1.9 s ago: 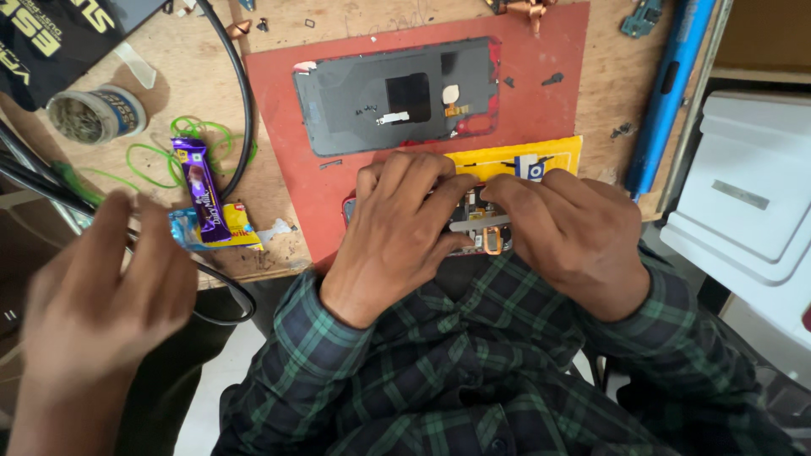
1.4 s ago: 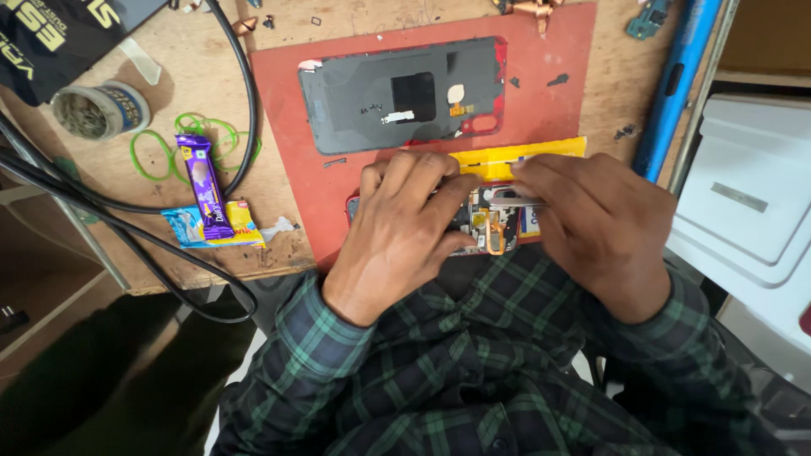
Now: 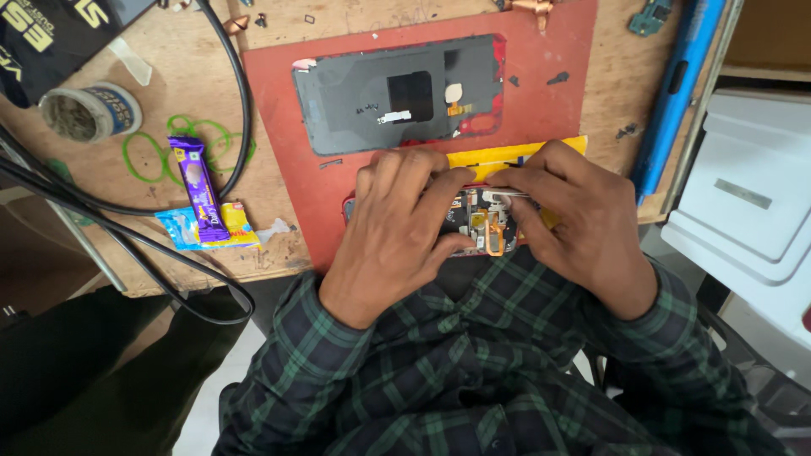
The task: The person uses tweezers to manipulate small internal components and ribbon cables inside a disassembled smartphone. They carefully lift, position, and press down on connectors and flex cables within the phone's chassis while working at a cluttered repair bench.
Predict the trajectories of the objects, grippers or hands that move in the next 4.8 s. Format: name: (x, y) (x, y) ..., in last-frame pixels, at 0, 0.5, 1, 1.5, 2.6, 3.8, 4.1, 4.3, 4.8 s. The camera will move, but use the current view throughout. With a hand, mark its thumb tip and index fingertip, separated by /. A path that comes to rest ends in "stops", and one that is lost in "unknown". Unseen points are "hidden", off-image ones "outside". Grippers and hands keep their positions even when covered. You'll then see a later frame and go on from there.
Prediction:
metal tweezers: (517, 194) (515, 191) (514, 193) (533, 193) (556, 182) (548, 282) (578, 278) (563, 284) (509, 268)
opened red smartphone: (431, 224) (431, 225) (430, 228) (427, 228) (443, 223) (419, 199) stops
left hand: (468, 249)/(469, 174) (469, 250)/(467, 179) (470, 251)/(464, 184) (466, 251)/(459, 185) (473, 246)/(449, 175) (483, 236)/(479, 217) (482, 238)/(476, 221) (479, 239)/(473, 221) (476, 244)/(470, 231)
right hand: (511, 200)/(500, 176) (507, 197)/(498, 174) (505, 198)/(496, 177) (519, 192)/(514, 169) (530, 176)/(538, 156) (502, 238)/(520, 216) (526, 222)/(538, 206) (515, 235)/(526, 220) (484, 252)/(502, 232)

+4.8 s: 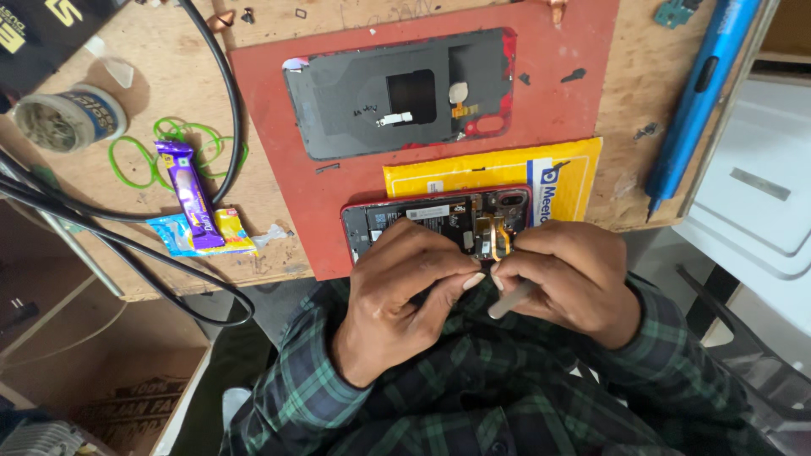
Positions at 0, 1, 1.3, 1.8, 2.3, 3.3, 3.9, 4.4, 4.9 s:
metal tweezers: (512, 299) (678, 271) (614, 245) (567, 235) (559, 237) (549, 241) stops
opened red smartphone: (437, 231) (428, 242) (424, 243) (418, 241) stops
left hand: (477, 275)/(471, 263) (430, 239)/(443, 213) (421, 239)/(437, 205) (421, 238)/(434, 202) (431, 223)/(432, 208) (429, 223)/(428, 217) (431, 225)/(428, 213) (429, 228)/(432, 214) (416, 233)/(432, 205)
right hand: (487, 280)/(504, 262) (705, 283)/(618, 229) (583, 237)/(609, 221) (534, 227)/(541, 212) (526, 226)/(530, 214) (509, 231)/(514, 215) stops

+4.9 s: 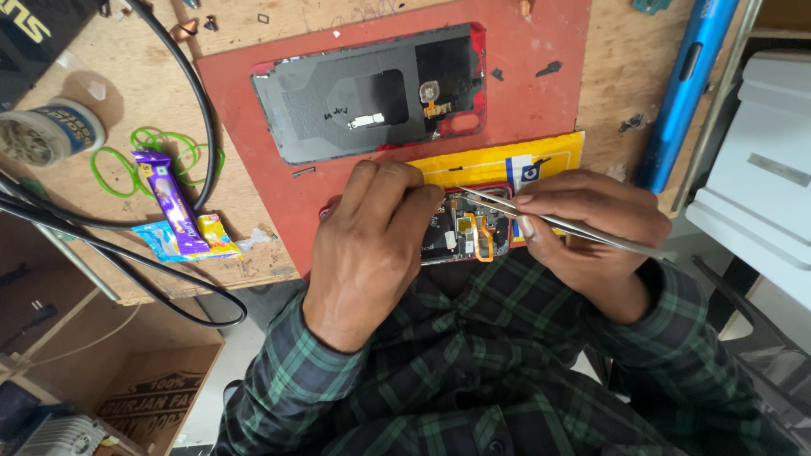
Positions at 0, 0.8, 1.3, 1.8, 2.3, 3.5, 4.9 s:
metal tweezers: (561, 223) (568, 218) (560, 235) (559, 224) (561, 248) (574, 258) (569, 288)
tiny black phone component: hidden hidden hidden (499, 233) (496, 242) (496, 245) (495, 258)
left hand: (418, 217)/(434, 186) (422, 222)/(437, 193) (471, 231)/(459, 218) (488, 240)/(489, 222) (478, 245)/(481, 233) (475, 253)/(475, 241) (479, 262)/(478, 245)
right hand: (521, 211)/(527, 195) (533, 209)/(539, 192) (536, 230)/(531, 215) (502, 232)/(510, 214) (504, 235)/(514, 224) (504, 248)/(520, 231) (506, 266)/(515, 247)

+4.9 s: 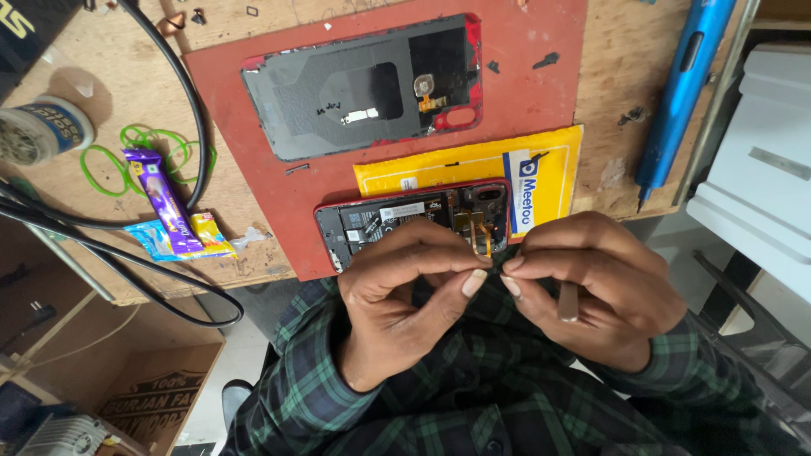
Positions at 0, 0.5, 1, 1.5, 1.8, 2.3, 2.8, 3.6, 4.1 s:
metal tweezers: (568, 300) (552, 311) (600, 229) (603, 207) (591, 205) (524, 209) (513, 217) (518, 222) (530, 226)
opened red smartphone: (412, 227) (412, 227) (424, 246) (422, 243) (418, 245) (419, 248) stops
tiny black phone component: (495, 269) (500, 279) (543, 217) (546, 202) (538, 202) (491, 194) hidden hidden hidden
left hand: (479, 272)/(480, 255) (479, 286)/(479, 272) (427, 276)/(412, 194) (430, 280)/(400, 194) (430, 279)/(400, 195) (436, 274)/(414, 195) stops
right hand: (505, 277)/(516, 258) (505, 275)/(516, 263) (552, 207)/(569, 200) (563, 199)/(575, 187) (549, 199)/(562, 188) (502, 196)/(513, 178) (489, 196)/(508, 179) (495, 194)/(512, 183) (502, 205)/(514, 190)

